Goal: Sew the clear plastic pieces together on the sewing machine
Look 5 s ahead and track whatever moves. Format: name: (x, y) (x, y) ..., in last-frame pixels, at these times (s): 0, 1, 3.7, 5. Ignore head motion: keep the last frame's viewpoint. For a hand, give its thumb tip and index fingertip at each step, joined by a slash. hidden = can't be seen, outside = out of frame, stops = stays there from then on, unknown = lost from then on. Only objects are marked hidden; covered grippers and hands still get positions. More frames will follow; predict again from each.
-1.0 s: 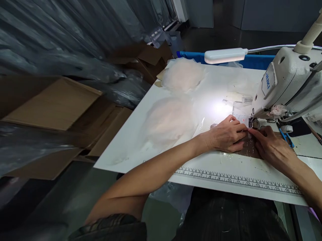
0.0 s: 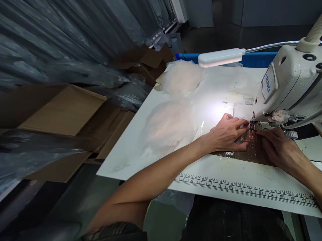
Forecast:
sheer translucent plastic piece: (244, 122) (243, 114) hidden hidden
sheer translucent plastic piece: hidden hidden (246, 172) (241, 148)
left hand: (248, 142)/(249, 129) (248, 133)/(247, 113) (254, 183)/(256, 183) (243, 142)/(245, 142)
right hand: (262, 138)/(255, 133) (268, 136)/(266, 134) unknown

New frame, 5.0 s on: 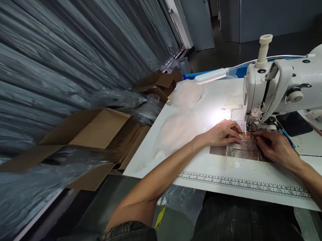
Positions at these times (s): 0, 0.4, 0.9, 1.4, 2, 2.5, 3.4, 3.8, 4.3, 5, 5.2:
sheer translucent plastic piece: (238, 147) (239, 143) (239, 136) (242, 145) (241, 141) (243, 145) (243, 142) (243, 141) (242, 141) (242, 142) (240, 143)
left hand: (239, 142)/(241, 142) (241, 141)/(243, 141) (239, 128)/(240, 127) (240, 156)/(239, 148) (241, 142)/(239, 144) (242, 147)/(241, 148) (242, 148)/(242, 148) (242, 147)/(240, 147) (241, 148)/(241, 147) (242, 150)/(242, 147) (242, 154)/(242, 137)
right hand: (258, 137)/(251, 135) (244, 142)/(242, 145) (245, 143)/(248, 146) (251, 141)/(244, 137) (257, 147)/(248, 145) (257, 150)/(245, 151) (255, 142)/(245, 136) (258, 141)/(247, 134) (257, 142)/(246, 136) (257, 149)/(245, 146) (258, 148)/(245, 146)

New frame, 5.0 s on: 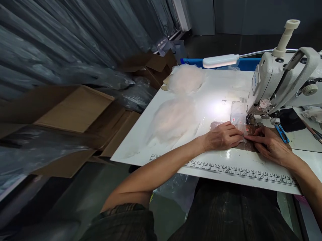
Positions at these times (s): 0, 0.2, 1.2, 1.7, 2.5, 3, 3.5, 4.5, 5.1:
sheer translucent plastic piece: (241, 134) (239, 135) (241, 134) (240, 130) (240, 129) (241, 129) (241, 129) (242, 131) (242, 126)
left hand: (241, 141)/(241, 139) (241, 145)/(241, 130) (243, 135)/(242, 126) (243, 128)/(244, 121) stops
right hand: (255, 141)/(243, 138) (255, 141)/(244, 138) (254, 141)/(243, 137) (253, 137)/(244, 132) (253, 136)/(244, 132) (253, 136)/(244, 132) (254, 136)/(245, 131) (254, 137)/(245, 131) (253, 135)/(245, 129)

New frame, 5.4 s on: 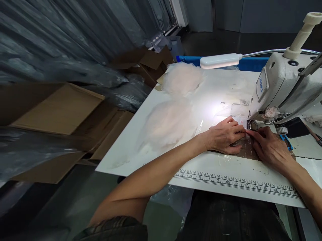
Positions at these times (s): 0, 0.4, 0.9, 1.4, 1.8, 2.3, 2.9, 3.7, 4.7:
sheer translucent plastic piece: (243, 129) (242, 125) (241, 120) (240, 118) (237, 112) (236, 108) (233, 90) hidden hidden
left hand: (241, 145)/(243, 137) (242, 142)/(244, 134) (243, 143)/(245, 128) (242, 144)/(245, 124) (242, 142)/(245, 120) (236, 119)/(236, 112) (240, 84)/(238, 81) (234, 111)/(234, 104) (183, 125)/(179, 122)
right hand: (255, 140)/(247, 131) (253, 138)/(247, 131) (260, 133)/(253, 132) unknown

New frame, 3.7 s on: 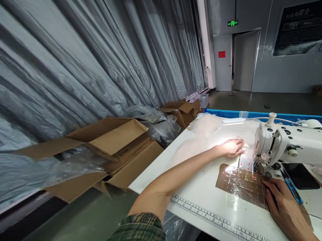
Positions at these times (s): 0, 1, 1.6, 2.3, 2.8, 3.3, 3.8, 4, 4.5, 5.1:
sheer translucent plastic piece: hidden (190, 160) (249, 199) (258, 199) (244, 179) (248, 183) (251, 183) (250, 181) (250, 182) (249, 178)
left hand: (242, 152)/(244, 146) (203, 159)/(200, 157) (247, 191)/(254, 191) (258, 192)/(255, 191) (240, 163)/(240, 160) (251, 151)/(250, 154) (255, 185)/(252, 171) (254, 184)/(252, 169) (253, 180)/(256, 175) (250, 177)/(247, 178)
right hand: (267, 188)/(261, 181) (267, 191)/(262, 183) (271, 188)/(263, 185) (261, 201)/(255, 175) (257, 178)/(257, 183) (258, 175)/(259, 182) (260, 175)/(262, 181) (258, 177)/(258, 179) (258, 182)/(255, 182) (260, 178)/(251, 172)

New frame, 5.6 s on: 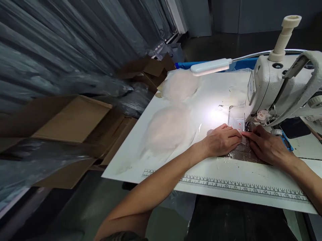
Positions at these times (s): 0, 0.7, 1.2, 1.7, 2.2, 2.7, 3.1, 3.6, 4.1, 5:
left hand: (241, 140)/(238, 142) (239, 141)/(236, 145) (240, 142)/(235, 145) (240, 142)/(235, 144) (234, 126)/(232, 128) (240, 137)/(240, 132) (242, 141)/(240, 132) (242, 135)/(244, 126) stops
right hand: (250, 141)/(242, 133) (251, 141)/(242, 133) (258, 136)/(249, 131) (256, 144)/(244, 140) (254, 146)/(243, 144) (253, 146)/(243, 143) (253, 147)/(243, 142) stops

